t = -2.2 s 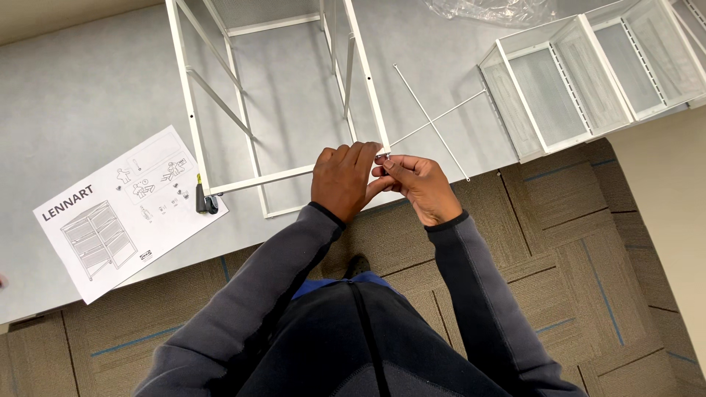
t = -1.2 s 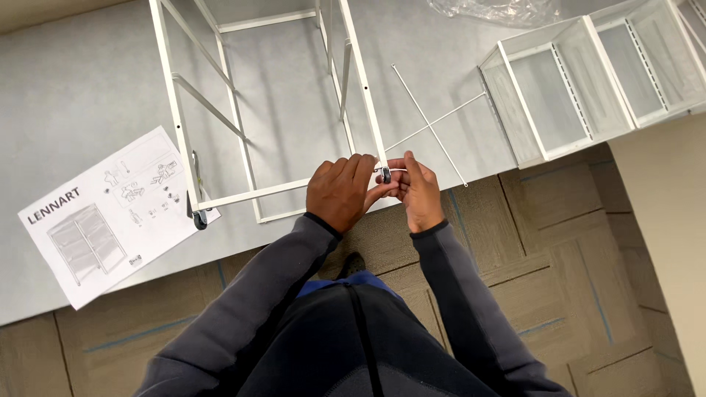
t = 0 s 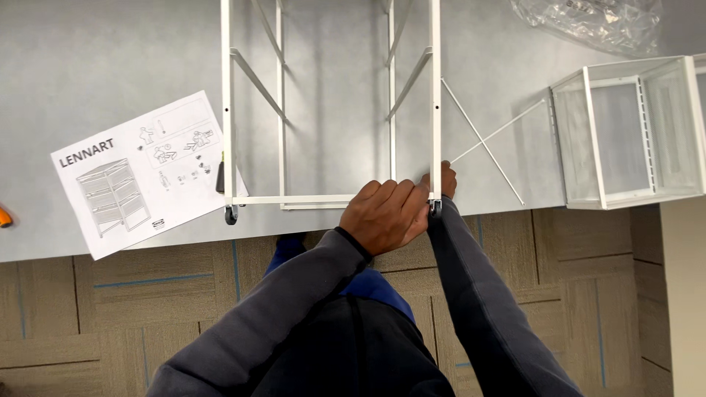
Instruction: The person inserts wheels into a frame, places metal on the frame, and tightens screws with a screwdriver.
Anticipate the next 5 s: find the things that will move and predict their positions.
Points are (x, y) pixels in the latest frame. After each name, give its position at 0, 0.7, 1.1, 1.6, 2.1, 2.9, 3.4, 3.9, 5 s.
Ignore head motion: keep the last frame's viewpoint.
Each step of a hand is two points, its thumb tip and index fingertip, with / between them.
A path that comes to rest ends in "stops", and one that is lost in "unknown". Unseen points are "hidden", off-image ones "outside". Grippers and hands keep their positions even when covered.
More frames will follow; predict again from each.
white metal drawer frame: (333, 88) (325, 74) (321, 60) (311, 57) (209, 32) (250, 39) (283, 50) (323, 71) (359, 89)
white X-shaped cross brace: (483, 141) (475, 164) (490, 158) (637, 138) (569, 75) (323, 24) (340, 20) (362, 61) (394, 75)
black caster wheel: (436, 206) (436, 206) (436, 206) (436, 206) (436, 206) hidden hidden hidden (528, 206)
left hand: (428, 208)/(414, 199) (425, 212)/(417, 193) (426, 213)/(421, 192) (411, 223)/(417, 194) (280, 161)/(258, 97) (217, 58)/(223, 77) (256, 64)/(260, 54) (304, 125)/(298, 114) (296, 102)/(298, 56)
right hand: (435, 171)/(440, 174) (447, 214)/(450, 219) (481, 216)/(471, 219) (562, 244)/(555, 245) (529, 244)/(500, 267) (376, 111)/(366, 140) (393, 87)/(386, 112) (426, 99)/(425, 113) (469, 101)/(461, 96)

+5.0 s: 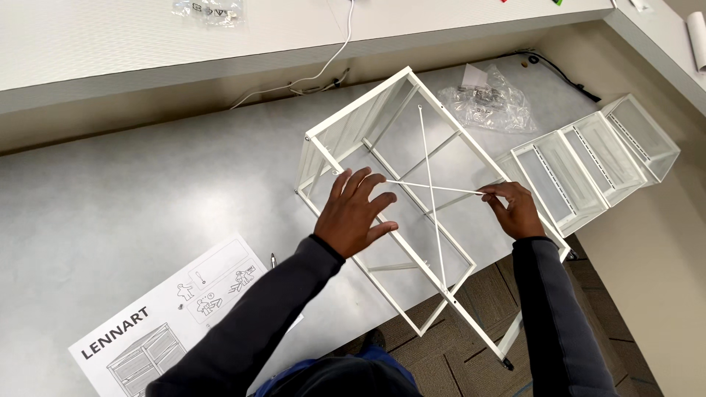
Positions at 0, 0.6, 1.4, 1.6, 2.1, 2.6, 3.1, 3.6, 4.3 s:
white metal drawer frame: (425, 204) (425, 196) (424, 172) (424, 175) stops
white X-shaped cross brace: (431, 186) (436, 181) (428, 170) (427, 171) (424, 175) (431, 182) (436, 179) (433, 176) (432, 174)
black caster wheel: (571, 255) (576, 228) (556, 145) (553, 137) (535, 115) (511, 90) stops
left hand: (394, 226)/(393, 194) (403, 226)/(395, 212) (423, 227)/(411, 218) (422, 228)/(412, 220) (435, 240)/(423, 234) (437, 257)/(446, 245) (426, 265)/(450, 236) (427, 245)/(435, 231) (427, 242)/(434, 230)
right hand: (486, 193)/(479, 190) (485, 176)/(481, 174) (461, 137)/(458, 137) (459, 136)/(455, 134) (448, 134)/(446, 133) (442, 129)/(439, 136) (453, 127)/(449, 135) (453, 129)/(451, 130) (456, 123)/(454, 124)

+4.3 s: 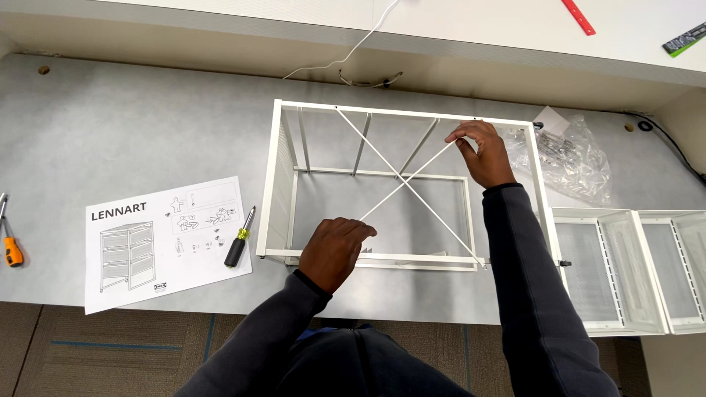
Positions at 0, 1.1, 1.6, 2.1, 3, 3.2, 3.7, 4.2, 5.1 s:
black and yellow-green screwdriver: (240, 238) (240, 238) (240, 238) (240, 238) (240, 238) (240, 238) (240, 238) (244, 236) (228, 252)
left hand: (358, 241)/(372, 233) (359, 238)/(371, 233) (360, 240)/(371, 232) (247, 236)/(259, 207) (201, 268)/(195, 257) (208, 260)/(209, 249) (237, 254)/(243, 246) (225, 262)/(240, 247) (223, 259)/(227, 252)
right hand: (455, 140)/(449, 140) (431, 218)/(422, 187) (430, 216)/(424, 188) (459, 204)/(463, 174) (234, 298)/(229, 295) (227, 290)/(222, 286) (233, 276)/(229, 254) (232, 268)/(240, 259) (215, 302)/(242, 257)

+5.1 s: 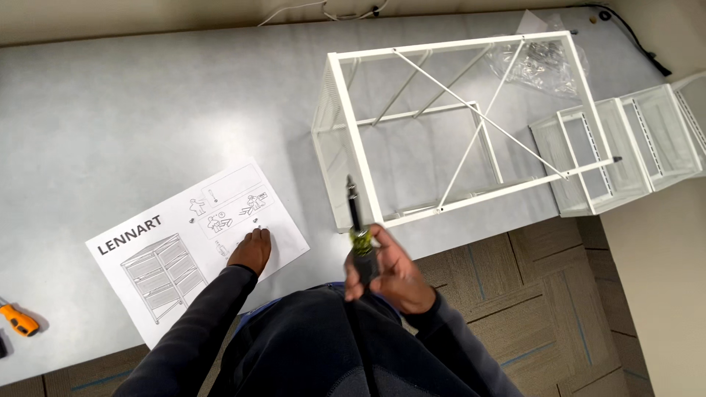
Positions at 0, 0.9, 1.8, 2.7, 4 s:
black and yellow-green screwdriver: (360, 238) (474, 150) (470, 147) (528, 184) (533, 206)
small metal screw: hidden (259, 227) (259, 227) (275, 199) (428, 204)
left hand: (262, 248)/(264, 239) (268, 248)/(271, 228) (270, 247)/(267, 237) (279, 208)/(282, 196) (438, 206)/(444, 200)
right hand: (370, 290)/(363, 239) (458, 161)/(473, 165) (462, 164)/(473, 158) (502, 182)/(502, 185) (538, 220)/(566, 194)

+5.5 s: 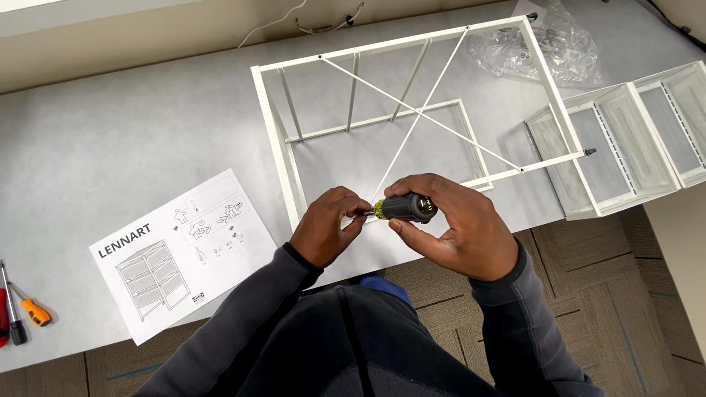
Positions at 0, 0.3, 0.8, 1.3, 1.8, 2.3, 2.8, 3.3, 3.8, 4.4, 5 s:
black and yellow-green screwdriver: (395, 207) (392, 208) (392, 206) (395, 206) (389, 203) (378, 206) (379, 195) (372, 204) (368, 202) (369, 193) (362, 181)
small metal screw: (362, 213) (359, 212) (359, 212) hidden hidden hidden (359, 216) (348, 219) (338, 219) hidden hidden
left hand: (362, 217)/(369, 213) (361, 216)/(366, 211) (361, 216)/(366, 212) (361, 215)/(368, 215) (358, 218)/(365, 215) (361, 218)/(366, 210) (361, 218)/(366, 210) (361, 218)/(366, 212) (376, 225)/(369, 202) (360, 190)/(386, 178) (334, 160)/(357, 100)
right hand: (393, 219)/(393, 191) (389, 218)/(387, 191) (391, 217)/(387, 190) (394, 219)/(391, 190) (384, 218)/(381, 185) (364, 213)/(362, 191) (372, 192)/(373, 160) (367, 194)/(366, 177) (374, 199)/(364, 173) (359, 197)/(344, 175) (393, 217)/(373, 157)

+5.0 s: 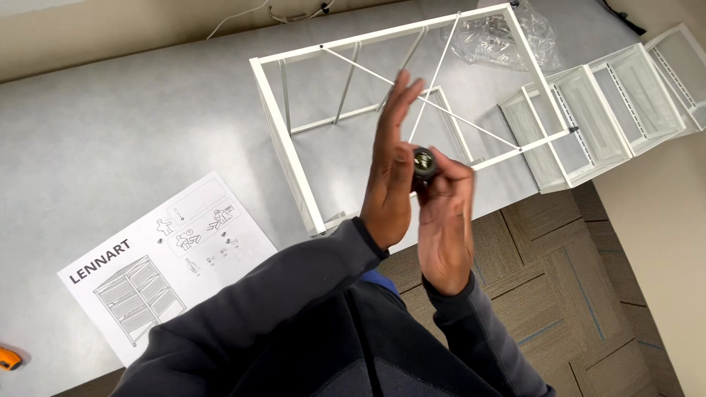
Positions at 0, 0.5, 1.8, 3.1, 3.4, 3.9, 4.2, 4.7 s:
black and yellow-green screwdriver: (421, 168) (429, 169) hidden (432, 192) (442, 193) (469, 185) (434, 184) (430, 187)
left hand: (400, 148)/(409, 86) (424, 171)/(433, 101) (458, 195)/(446, 185) (451, 201)/(452, 170) (457, 205)/(472, 163) (456, 178)/(476, 148) (421, 182)/(430, 110) (436, 188)/(426, 116)
right hand: (463, 201)/(422, 143) (443, 184)/(431, 144) (460, 186)/(410, 156) (402, 198)/(435, 154) (425, 193)/(447, 152) (470, 198)/(453, 167) (462, 223)/(440, 184) (452, 213)/(432, 158)

